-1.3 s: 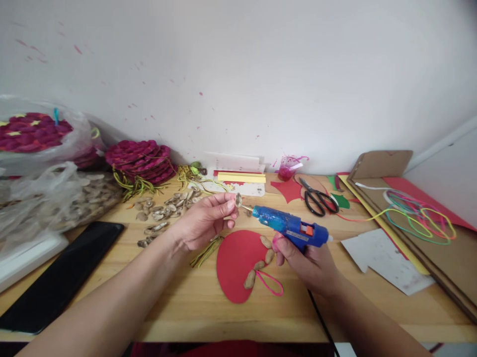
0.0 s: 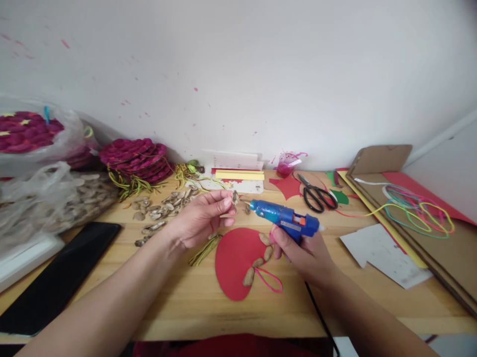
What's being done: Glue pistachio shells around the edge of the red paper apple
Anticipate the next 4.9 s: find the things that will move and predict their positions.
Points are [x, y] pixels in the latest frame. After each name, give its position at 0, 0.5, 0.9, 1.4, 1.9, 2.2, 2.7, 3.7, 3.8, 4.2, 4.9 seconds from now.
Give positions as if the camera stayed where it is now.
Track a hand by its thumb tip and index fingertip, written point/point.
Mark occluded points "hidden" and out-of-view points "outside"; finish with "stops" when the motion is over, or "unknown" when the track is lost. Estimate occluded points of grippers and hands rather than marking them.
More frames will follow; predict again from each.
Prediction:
blue hot glue gun: [286, 218] [287, 206] [281, 209] stops
tan nut shell: [235, 197] [255, 229] [255, 231] [255, 231] [255, 232] [255, 231] [256, 231] [256, 232] [256, 232] [256, 231] hidden
left hand: [236, 202]/[232, 201] [249, 228]/[257, 230] [249, 230]/[254, 232] [250, 230]/[251, 232] [249, 229]/[250, 232] [248, 229]/[250, 232] [246, 228]/[252, 228] [247, 227]/[252, 230] [246, 227]/[252, 230] [246, 228]/[252, 231] [243, 241]/[251, 235]
right hand: [272, 226]/[275, 240] [271, 217]/[274, 216] [270, 220]/[270, 218] [270, 221]/[270, 219] [270, 220]/[270, 220] [270, 221]/[270, 221] [269, 220]/[269, 220] stops

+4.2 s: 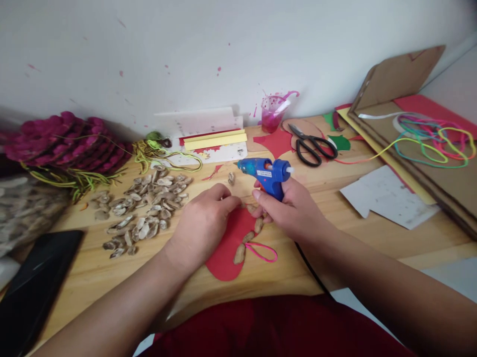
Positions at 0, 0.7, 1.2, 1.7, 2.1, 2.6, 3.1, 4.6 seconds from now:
blue hot glue gun: [267, 175] [268, 172] [268, 174] [267, 173] [272, 170] [274, 165] stops
left hand: [229, 203]/[239, 205] [228, 219]/[238, 209] [234, 219]/[235, 214] [236, 215]/[235, 212] [191, 209]/[201, 203] [141, 220]/[157, 211] [137, 213]/[149, 212] [201, 185]/[201, 170]
right hand: [254, 191]/[255, 191] [252, 189]/[256, 186] [251, 188]/[256, 186] [248, 188]/[255, 186] [249, 187]/[257, 181] [253, 184]/[262, 181] stops

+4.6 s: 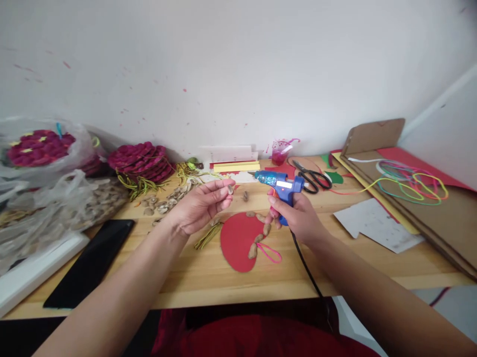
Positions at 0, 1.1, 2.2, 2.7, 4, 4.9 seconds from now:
blue hot glue gun: [281, 184] [279, 194] [274, 194] [276, 192] [278, 200] [278, 202]
tan nut shell: [232, 188] [231, 195] [253, 223] [254, 220] [229, 195] [228, 195]
left hand: [229, 194]/[231, 183] [230, 198]/[229, 191] [254, 223]/[250, 218] [255, 220]/[250, 216] [228, 196]/[222, 193] [228, 197]/[223, 194]
right hand: [266, 196]/[270, 198] [263, 207]/[265, 208] [253, 218]/[261, 206] [254, 215]/[261, 209] [268, 208]/[268, 219] [268, 211]/[269, 223]

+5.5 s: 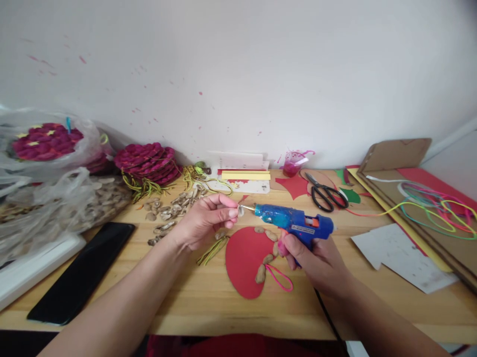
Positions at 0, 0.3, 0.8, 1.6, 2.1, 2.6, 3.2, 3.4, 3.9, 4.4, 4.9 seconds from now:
blue hot glue gun: [295, 223] [295, 223] [295, 226] [293, 229] [293, 228] [289, 222] [288, 210] [287, 210] [283, 213] stops
tan nut shell: [240, 211] [240, 211] [237, 206] [236, 206] [236, 206] [236, 206] [253, 229] [254, 229] [253, 228] stops
left hand: [239, 213]/[233, 207] [239, 213]/[233, 207] [235, 208]/[229, 204] [235, 207]/[228, 204] [235, 207]/[228, 203] [235, 208]/[227, 203] [246, 229]/[251, 233] [248, 231]/[252, 235] [247, 228]/[251, 232] [246, 223]/[254, 223] [246, 228]/[251, 225]
right hand: [284, 232]/[283, 244] [283, 232]/[284, 248] [283, 235]/[282, 250] [279, 241]/[279, 251] [279, 238]/[281, 252] [277, 231]/[280, 247] [276, 216]/[278, 224] [275, 216]/[275, 222] [273, 219]/[271, 224] stops

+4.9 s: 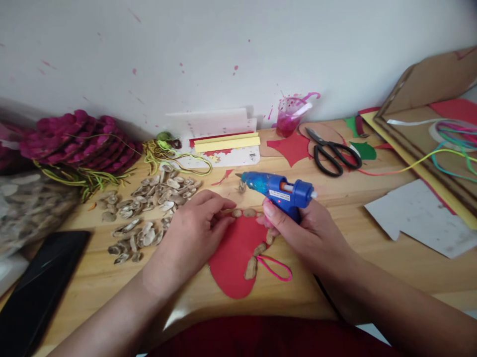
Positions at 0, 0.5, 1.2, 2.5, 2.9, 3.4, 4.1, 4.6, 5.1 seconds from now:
blue hot glue gun: [279, 192] [279, 191] [279, 192] [278, 189] [292, 186] [284, 187] [285, 187] [292, 183] [292, 183]
tan nut shell: hidden hidden hidden hidden hidden hidden [192, 189] [204, 190] [204, 190]
left hand: [230, 215]/[237, 210] [228, 213]/[236, 213] [230, 213]/[240, 214] [231, 209]/[238, 211] [209, 199]/[209, 200] [183, 212]/[192, 210] [181, 186]/[189, 173] [164, 180]/[167, 186] [188, 202]/[194, 199]
right hand: [264, 206]/[264, 210] [264, 205]/[264, 212] [263, 205]/[264, 214] [262, 202]/[264, 203] [273, 200]/[275, 202] [264, 201]/[272, 203] [264, 201]/[271, 203] [269, 196]/[275, 199] [271, 196]/[276, 200]

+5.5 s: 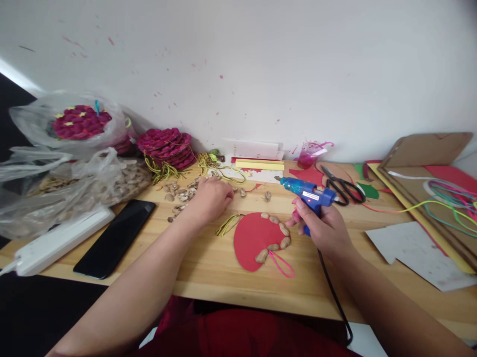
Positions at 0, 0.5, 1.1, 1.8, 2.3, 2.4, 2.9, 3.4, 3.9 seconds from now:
tan nut shell: [242, 192] [242, 192] [252, 189] stops
left hand: [227, 196]/[230, 201] [236, 186]/[242, 183] [243, 194]/[251, 189] [223, 178]/[225, 180] [224, 179]/[222, 184] [225, 181]/[226, 182] [232, 188]/[235, 190] [233, 188]/[241, 175] [212, 187]/[219, 179]

